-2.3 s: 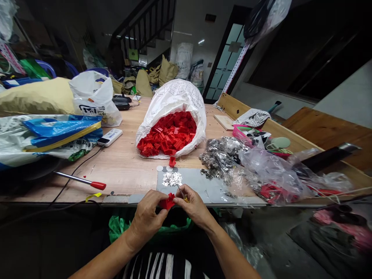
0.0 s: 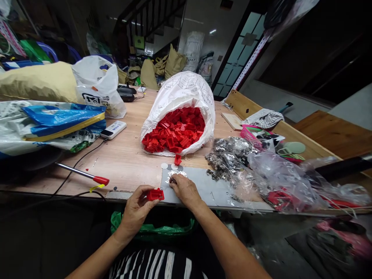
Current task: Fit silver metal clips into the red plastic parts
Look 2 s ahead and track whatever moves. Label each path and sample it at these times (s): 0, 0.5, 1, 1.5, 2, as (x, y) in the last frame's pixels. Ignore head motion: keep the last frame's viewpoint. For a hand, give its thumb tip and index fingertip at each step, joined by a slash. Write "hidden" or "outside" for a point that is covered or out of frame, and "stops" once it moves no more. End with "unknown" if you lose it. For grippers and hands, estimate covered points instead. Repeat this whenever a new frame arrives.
red plastic part: (155, 195) (155, 195) (152, 191) (162, 193) (166, 196)
left hand: (157, 199)/(154, 189) (157, 199)/(153, 189) (153, 194)/(152, 180) (161, 192)/(161, 179) (165, 194)/(166, 182)
right hand: (172, 184)/(170, 183) (177, 187)/(175, 187) (170, 187)/(168, 186) (171, 194)/(171, 194) (174, 202)/(171, 200)

